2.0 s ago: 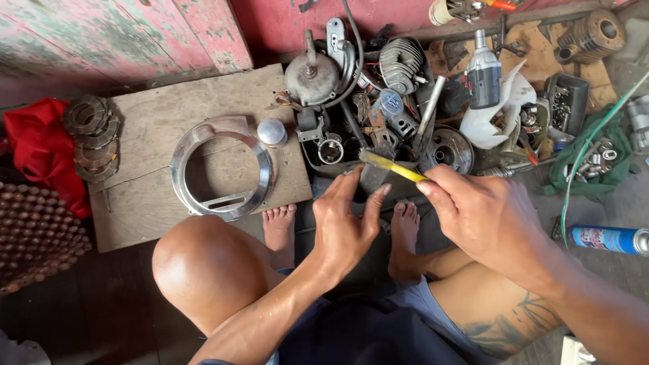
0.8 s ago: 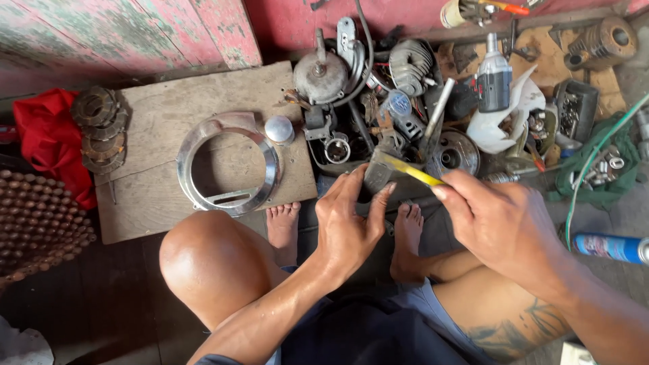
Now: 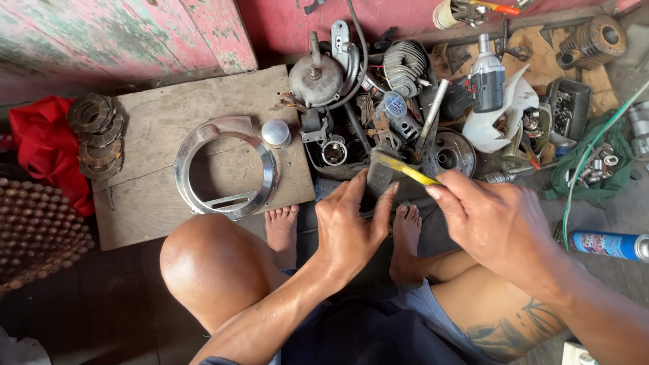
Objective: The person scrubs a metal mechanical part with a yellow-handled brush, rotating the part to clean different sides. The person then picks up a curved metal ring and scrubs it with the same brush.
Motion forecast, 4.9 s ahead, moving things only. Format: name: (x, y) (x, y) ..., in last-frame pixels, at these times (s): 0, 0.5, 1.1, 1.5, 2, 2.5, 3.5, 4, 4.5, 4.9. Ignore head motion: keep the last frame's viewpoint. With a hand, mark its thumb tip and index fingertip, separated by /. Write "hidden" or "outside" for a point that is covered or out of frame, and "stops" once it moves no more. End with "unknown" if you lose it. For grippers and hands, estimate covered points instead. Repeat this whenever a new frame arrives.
yellow-handled wire brush: (419, 176) (414, 173) (420, 177) (438, 156) (435, 163) (425, 179) (416, 178) (421, 177) stops
left hand: (391, 187)/(373, 168) (395, 189)/(376, 179) (393, 188)/(379, 185) (395, 194)/(379, 175) (388, 191)/(377, 174) (385, 190)/(371, 167) (390, 193)/(378, 179) (385, 188)/(375, 175) (389, 188)/(378, 175) (392, 192)/(380, 192)
right hand: (436, 189)/(447, 193) (433, 185)/(444, 191) (438, 188)/(440, 189) (449, 179)/(434, 168) (451, 175)/(428, 157) (455, 202)/(426, 168) (450, 205)/(425, 176) (458, 205)/(432, 173) (455, 205)/(430, 175) (452, 206)/(428, 175)

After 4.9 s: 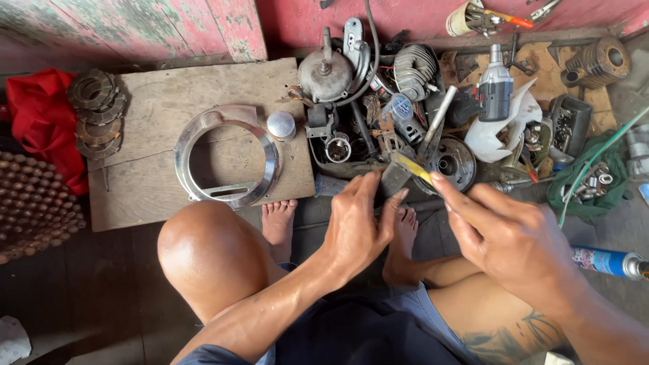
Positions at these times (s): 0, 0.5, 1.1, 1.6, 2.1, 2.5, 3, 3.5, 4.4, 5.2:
dark gray metal mechanical part: (393, 177) (400, 184) (392, 171) (394, 179) (395, 175) (406, 185) (403, 186) (398, 184) (386, 175) (391, 182)
left hand: (399, 193)/(386, 192) (408, 197)/(396, 186) (399, 185)/(386, 176) (400, 192)/(387, 192) (403, 188)/(395, 177) (413, 200)/(401, 194) (413, 200)/(403, 181) (408, 195)/(399, 174) (397, 186)/(387, 180) (400, 195)/(393, 176)

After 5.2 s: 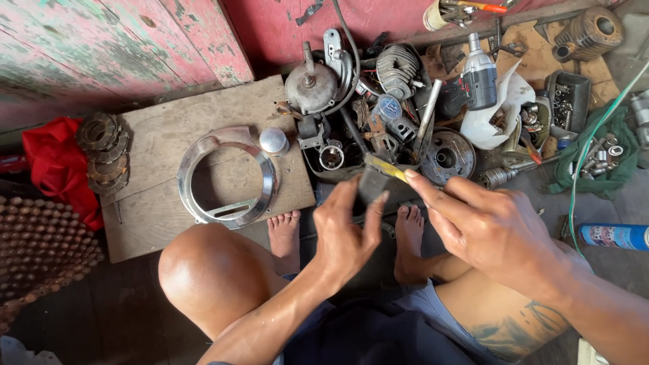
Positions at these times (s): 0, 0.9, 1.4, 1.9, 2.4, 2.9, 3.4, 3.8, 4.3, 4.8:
yellow-handled wire brush: (402, 175) (394, 173) (394, 173) (407, 180) (424, 177) (414, 186) (423, 172) (422, 176) (408, 192) (419, 176)
left hand: (381, 195)/(373, 177) (390, 197)/(381, 188) (379, 194)/(372, 178) (388, 202)/(379, 182) (369, 194)/(359, 176) (371, 193)/(361, 175) stops
right hand: (435, 206)/(410, 176) (432, 204)/(403, 176) (428, 203)/(402, 172) (439, 206)/(416, 181) (451, 192)/(434, 173) (428, 201)/(419, 176) (435, 188)/(427, 163) (436, 197)/(427, 172) (428, 209)/(415, 185) (432, 193)/(424, 169)

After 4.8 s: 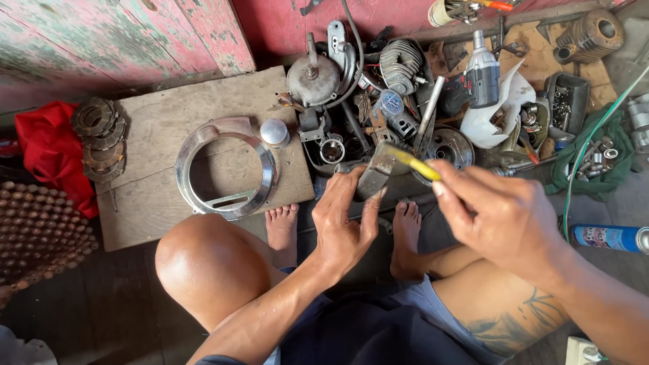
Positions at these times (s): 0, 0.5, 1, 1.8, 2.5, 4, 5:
yellow-handled wire brush: (426, 170) (444, 155) (422, 182) (419, 171) (424, 165) (410, 185) (435, 170)
left hand: (376, 190)/(369, 172) (380, 196)/(372, 177) (377, 193)/(367, 173) (376, 190)/(367, 172) (378, 192)/(369, 174) (378, 192)/(364, 175) (387, 198)/(378, 182)
right hand: (439, 187)/(432, 163) (457, 175)/(448, 149) (438, 203)/(424, 178) (434, 191)/(426, 163) (437, 183)/(431, 159) (425, 203)/(416, 177) (448, 185)/(434, 162)

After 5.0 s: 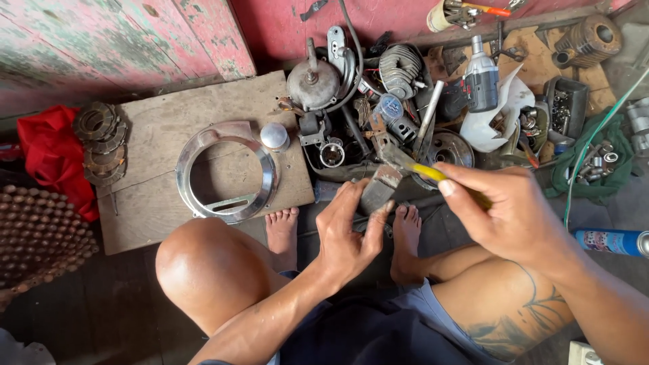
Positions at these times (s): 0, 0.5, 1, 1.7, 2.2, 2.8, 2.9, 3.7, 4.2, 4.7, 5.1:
yellow-handled wire brush: (433, 174) (429, 174) (442, 157) (427, 164) (425, 169) (430, 158) (424, 173) (436, 163) (420, 187) (443, 157) (442, 174)
right hand: (446, 190)/(432, 166) (443, 186)/(419, 186) (454, 171)/(431, 175) (442, 179)/(425, 179) (438, 184)/(420, 186) (442, 177)/(424, 177) (438, 187)/(419, 186) (451, 176)/(445, 158) (436, 199)/(430, 182) (457, 173)/(456, 153) (455, 192)/(438, 176)

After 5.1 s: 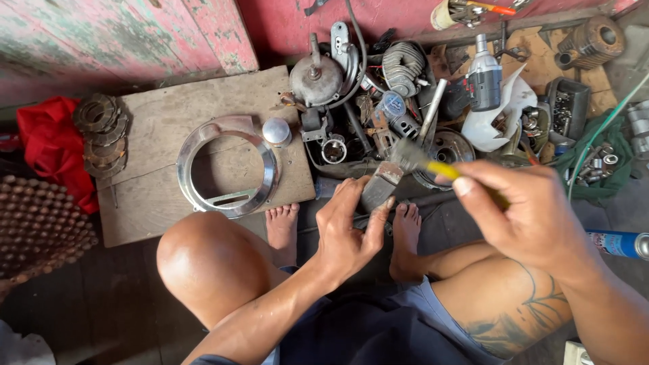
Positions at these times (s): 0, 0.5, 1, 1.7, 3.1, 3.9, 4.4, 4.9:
yellow-handled wire brush: (446, 170) (444, 152) (435, 167) (436, 161) (453, 162) (434, 174) (416, 180) (412, 181)
right hand: (459, 188)/(442, 172) (457, 168)/(446, 161) (450, 182)/(443, 172) (452, 174)/(445, 168) (469, 181)/(463, 167) (449, 191)/(447, 182) (433, 199)/(428, 180) (428, 197)/(421, 179)

